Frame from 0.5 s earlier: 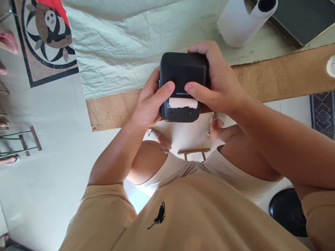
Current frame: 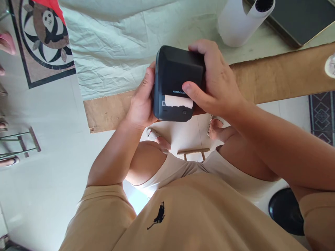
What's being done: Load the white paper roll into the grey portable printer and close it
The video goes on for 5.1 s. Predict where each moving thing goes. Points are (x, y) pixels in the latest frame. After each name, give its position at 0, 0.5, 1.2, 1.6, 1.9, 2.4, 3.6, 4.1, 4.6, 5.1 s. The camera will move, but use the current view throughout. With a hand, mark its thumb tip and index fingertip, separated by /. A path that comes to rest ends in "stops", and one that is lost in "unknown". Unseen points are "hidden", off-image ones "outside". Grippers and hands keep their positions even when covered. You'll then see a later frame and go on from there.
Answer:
grey portable printer: (178, 83) (175, 84) (178, 85) (180, 90) (179, 92) (176, 82) stops
thick white paper roll with narrow core: (178, 102) (174, 103) (180, 80) (185, 89) (186, 88) (257, 28) (209, 51) stops
thin white paper roll with wide black core: (245, 20) (245, 20) (245, 20) (245, 20) (245, 20) (245, 20) (245, 20) (245, 20) (245, 20) (237, 32)
left hand: (148, 60)/(175, 57) (144, 61)/(174, 69) (163, 68)/(179, 68) (169, 76)/(180, 83) (170, 81)/(179, 85) (161, 69)/(173, 73) (162, 63)/(173, 72) (162, 68)/(174, 74) (164, 69)/(174, 74) (161, 70)/(174, 73)
right hand: (183, 87)/(184, 53) (179, 103)/(177, 56) (205, 52)/(213, 43) (193, 82)/(195, 80) (188, 97)/(187, 80) (250, 32)/(227, 18) unknown

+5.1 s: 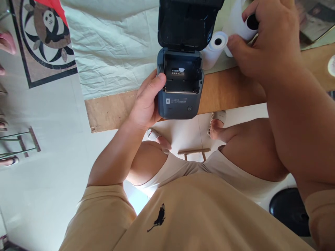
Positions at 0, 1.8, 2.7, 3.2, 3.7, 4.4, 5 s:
grey portable printer: (180, 79) (178, 87) (180, 85) (180, 83) (182, 85) (179, 86) (179, 85)
thin white paper roll with wide black core: (242, 29) (187, 67) (179, 82) (180, 87) (181, 100) (177, 105) (180, 105)
left hand: (164, 68)/(178, 72) (164, 69)/(176, 72) (166, 73)/(178, 73) (179, 96)/(170, 59) (179, 99)/(172, 61) (178, 84)/(175, 67) (170, 82)/(173, 61)
right hand: (232, 52)/(232, 28) (185, 80)/(184, 63) (198, 78)/(191, 79) (194, 89)/(189, 84) (201, 75)/(198, 54) (184, 92)/(178, 68) (185, 91)/(178, 66)

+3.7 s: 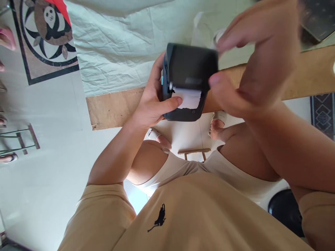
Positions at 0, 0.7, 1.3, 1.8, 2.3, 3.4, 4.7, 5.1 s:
thin white paper roll with wide black core: (186, 98) (182, 103) (186, 102) (183, 96) (179, 97) (190, 76) (265, 7) (261, 9)
left hand: (182, 97)/(176, 58) (182, 82)/(179, 65) (175, 79)/(177, 58) (157, 58)/(185, 63) (154, 58)/(178, 69) (168, 66)/(180, 65) (167, 66)/(182, 68) (162, 65)/(181, 69)
right hand: (207, 72)/(204, 50) (188, 89)/(183, 65) (189, 89)/(183, 63) (192, 85)/(183, 58) (189, 92)/(180, 60) (204, 63)/(201, 67) (241, 29)/outside (259, 35)/outside

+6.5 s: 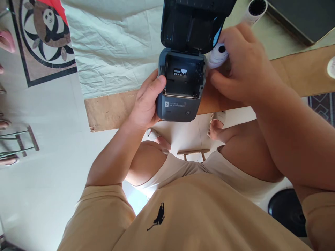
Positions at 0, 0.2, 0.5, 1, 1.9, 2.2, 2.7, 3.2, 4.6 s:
thick white paper roll with narrow core: (218, 55) (218, 55) (219, 57) (195, 68) (180, 83) (183, 86) (181, 106) (181, 105) (177, 102)
left hand: (149, 64)/(177, 72) (146, 64)/(178, 72) (156, 63)/(178, 71) (162, 67)/(176, 69) (178, 94)/(167, 54) (180, 95)/(168, 52) (172, 77)/(175, 73) (173, 77)/(176, 73) (150, 55)/(174, 72)
right hand: (214, 73)/(208, 53) (215, 71)/(206, 52) (211, 73)/(206, 51) (193, 79)/(194, 53) (186, 100)/(188, 96) (219, 63)/(212, 46) (187, 93)/(186, 55) (186, 92)/(184, 56) (185, 103)/(181, 50)

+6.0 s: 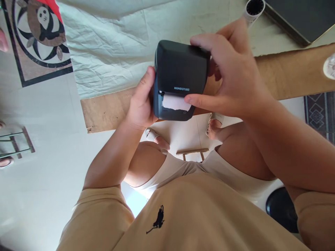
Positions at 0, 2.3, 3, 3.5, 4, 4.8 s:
thick white paper roll with narrow core: (176, 102) (220, 43) (214, 46) stops
thin white paper roll with wide black core: (252, 12) (252, 12) (245, 21) (241, 30) (192, 56) (186, 63)
left hand: (153, 55)/(182, 62) (158, 60)/(174, 73) (154, 59)/(175, 67) (155, 60)/(176, 64) (163, 63)/(177, 66) (158, 62)/(177, 68)
right hand: (183, 103)/(186, 47) (207, 60)/(212, 42) (240, 40)/(241, 4) (240, 50)/(231, 14) (196, 65)/(185, 40) (191, 76)/(187, 68)

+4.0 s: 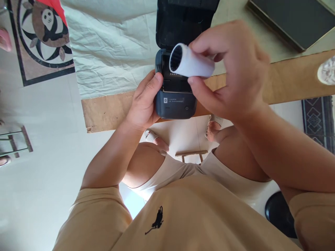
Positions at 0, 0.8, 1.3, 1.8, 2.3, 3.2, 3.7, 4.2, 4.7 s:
thin white paper roll with wide black core: (192, 62) (187, 68) (184, 71) (182, 77) (177, 85) (182, 88) (180, 104) (178, 105) (178, 109)
left hand: (164, 67)/(178, 70) (160, 66)/(177, 72) (165, 70)/(176, 72) (163, 71)/(179, 75) (161, 71)/(177, 77) (178, 103)/(169, 59) (174, 90)/(170, 64) (170, 79)/(173, 78) (167, 88)/(171, 77)
right hand: (196, 70)/(186, 46) (191, 80)/(187, 72) (194, 79)/(188, 78) (198, 80)/(190, 80) (185, 93)/(182, 98) (213, 62)/(210, 53) (192, 89)/(192, 85) unknown

